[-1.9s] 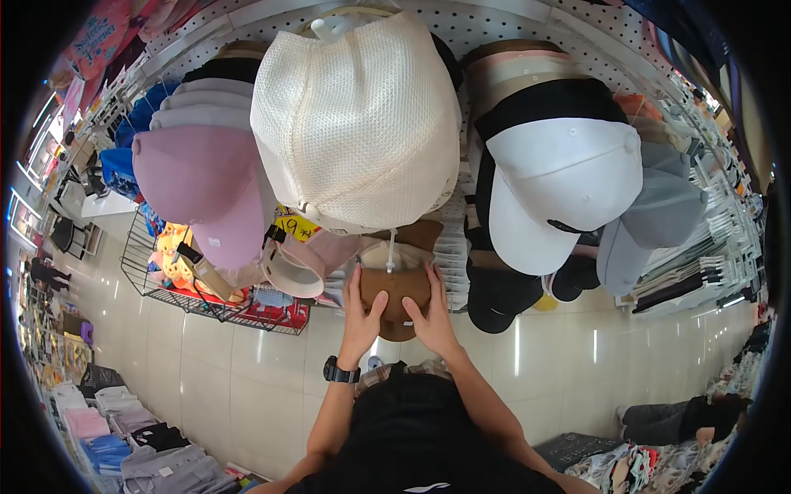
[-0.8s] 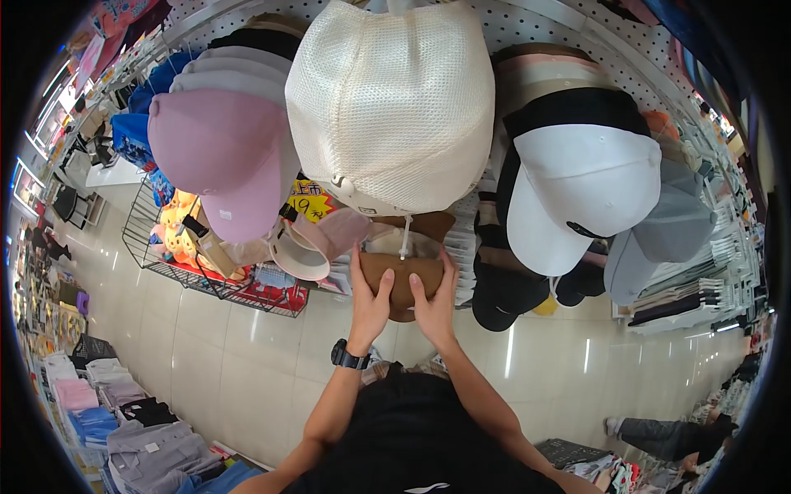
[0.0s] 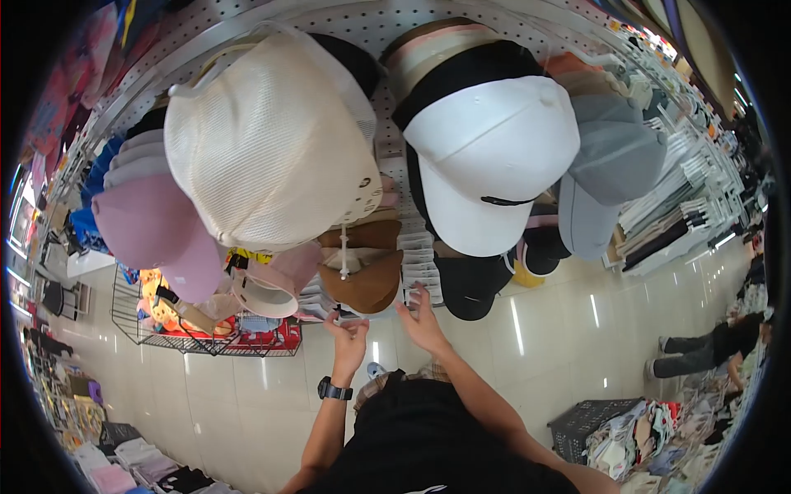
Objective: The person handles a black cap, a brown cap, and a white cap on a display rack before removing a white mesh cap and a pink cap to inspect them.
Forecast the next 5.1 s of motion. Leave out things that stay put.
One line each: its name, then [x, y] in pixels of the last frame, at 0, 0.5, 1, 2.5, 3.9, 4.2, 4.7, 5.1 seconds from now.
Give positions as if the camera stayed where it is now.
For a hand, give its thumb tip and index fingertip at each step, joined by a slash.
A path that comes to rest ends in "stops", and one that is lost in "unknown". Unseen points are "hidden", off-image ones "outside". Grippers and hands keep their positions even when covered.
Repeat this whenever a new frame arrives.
black cap: [472, 284] [472, 284] [482, 282] [485, 301] [486, 292] [488, 290] [491, 295] [492, 301]
left hand: [366, 323]/[340, 312] [431, 317]/[406, 298] [484, 275]/[441, 255] [469, 289]/[458, 271] [484, 277]/[458, 261] [482, 277]/[445, 253] [479, 280]/[454, 258] [475, 287]/[462, 265]
right hand: [397, 306]/[414, 288] [498, 308]/[507, 304] [498, 277]/[516, 248] [511, 292]/[516, 269] [503, 285]/[519, 262] [506, 281]/[522, 259] [515, 287]/[524, 265] [521, 292]/[529, 268]

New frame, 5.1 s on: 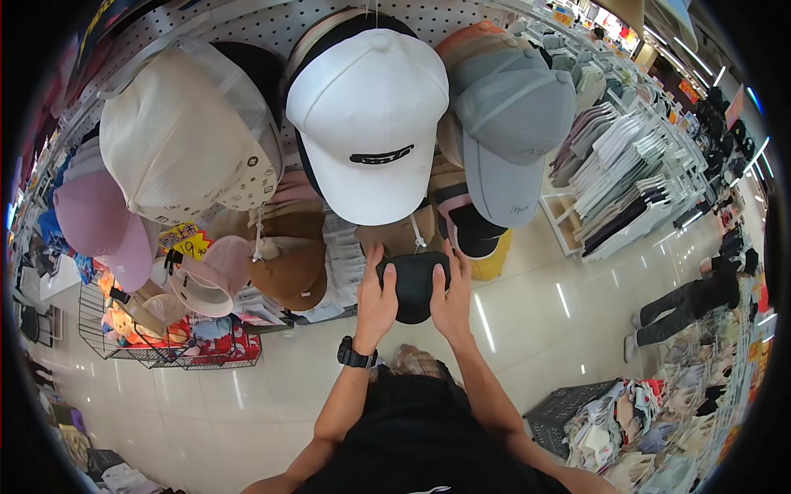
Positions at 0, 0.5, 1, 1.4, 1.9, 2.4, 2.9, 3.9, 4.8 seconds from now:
black cap: [413, 282] [416, 282] [412, 283] [410, 283] [411, 278] [400, 257] stops
left hand: [390, 266]/[378, 247] [398, 265]/[382, 246] [400, 266]/[369, 244] [402, 271]/[364, 246] [403, 265]/[367, 249] [397, 251]/[361, 239] [393, 265]/[354, 258] [444, 306]/[438, 298] [276, 299]/[272, 289]
right hand: [440, 268]/[450, 244] [440, 268]/[452, 243] [424, 280]/[457, 253] [424, 279]/[458, 252] [426, 268]/[455, 251] [415, 253]/[444, 229] [447, 262]/[449, 246] [509, 264]/[508, 261] [467, 283]/[468, 278]

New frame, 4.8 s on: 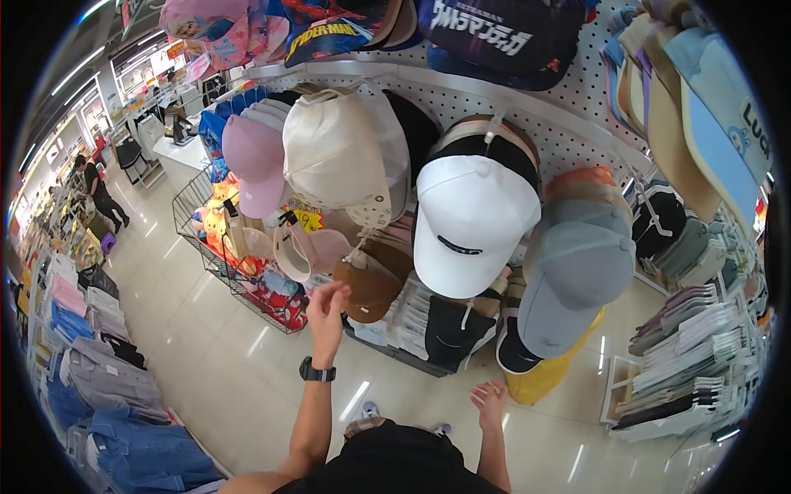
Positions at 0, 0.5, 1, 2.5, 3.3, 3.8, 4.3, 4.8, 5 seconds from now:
cream-white mesh cap: [334, 154] [340, 154] [299, 172] [265, 307] [273, 316] [274, 315] [278, 318] stops
left hand: [341, 294]/[343, 286] [340, 218]/[335, 202] [279, 239]/[289, 222] [290, 318]/[295, 299] [297, 328]/[302, 330] [307, 323]/[316, 328] [313, 334]/[317, 341] [307, 329]/[305, 331] [307, 327]/[306, 330]
right hand: [488, 384]/[493, 382] [441, 384]/[443, 379] [440, 381]/[440, 374] [310, 339]/[311, 312] [353, 296]/[348, 291] [315, 333]/[315, 322] [313, 343]/[316, 324] [328, 339]/[336, 330] [332, 334]/[337, 332]

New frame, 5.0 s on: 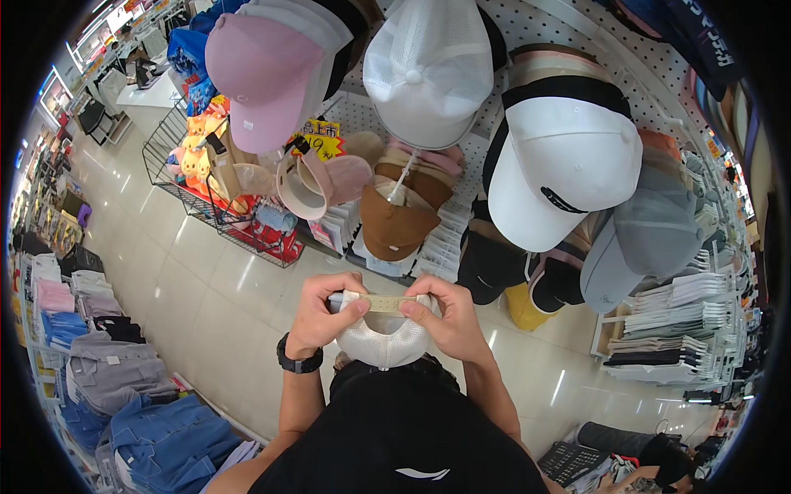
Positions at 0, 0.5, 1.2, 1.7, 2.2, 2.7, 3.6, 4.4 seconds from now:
cream-white mesh cap: [384, 333] [386, 332] [385, 345] [376, 349] [378, 338] [386, 338] [385, 332] [379, 326]
left hand: [367, 304]/[363, 306] [376, 315]/[374, 304] [366, 323]/[379, 308] [376, 314]/[369, 308] [374, 315]/[372, 290] [377, 313]/[375, 305] [375, 298]/[364, 280] [373, 305]/[369, 284]
right hand: [402, 309]/[405, 303] [392, 314]/[395, 301] [402, 318]/[397, 305] [393, 328]/[393, 303] [387, 323]/[388, 301] [391, 313]/[396, 305] [396, 310]/[396, 286] [388, 313]/[384, 289]

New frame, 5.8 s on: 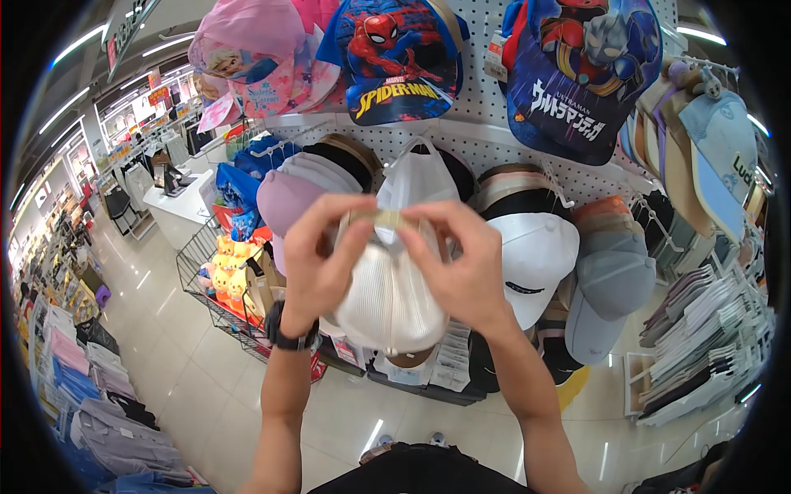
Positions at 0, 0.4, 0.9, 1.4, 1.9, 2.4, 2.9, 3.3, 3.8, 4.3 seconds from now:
cream-white mesh cap: [388, 290] [399, 234] [412, 218] [406, 210] stops
pink cap: [287, 207] [287, 207] [287, 207] [301, 223] [269, 224] [264, 320] [307, 374] [318, 361] [226, 257] [254, 226]
left hand: [369, 232]/[372, 211] [383, 168]/[388, 158] [379, 170]/[384, 154] [282, 277]/[273, 270] [251, 277]/[246, 262] [276, 331]/[289, 327] [306, 349]/[313, 343] [318, 337]/[320, 333] [225, 305]/[217, 286] [241, 285]/[232, 270]
right hand: [405, 238]/[412, 218] [410, 170]/[411, 164] [422, 157]/[420, 145] [419, 274]/[415, 262] [358, 339]/[353, 331] [313, 348]/[306, 339] [302, 363]/[315, 353] [316, 355]/[327, 341] [385, 350]/[385, 345] [408, 346]/[408, 342]

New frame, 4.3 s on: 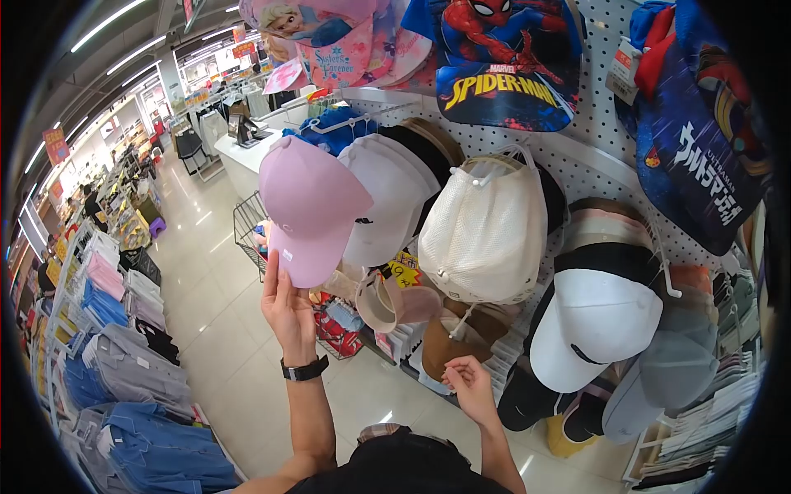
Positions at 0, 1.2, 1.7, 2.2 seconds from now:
pink cap: [309, 207] [313, 211] [359, 211] [363, 211]
left hand: [281, 272]/[276, 251] [281, 274]/[279, 254] [325, 267]/[322, 248] [368, 320]/[368, 305]
right hand: [448, 372]/[448, 367] [438, 384]/[438, 379] [439, 406]/[440, 402] outside

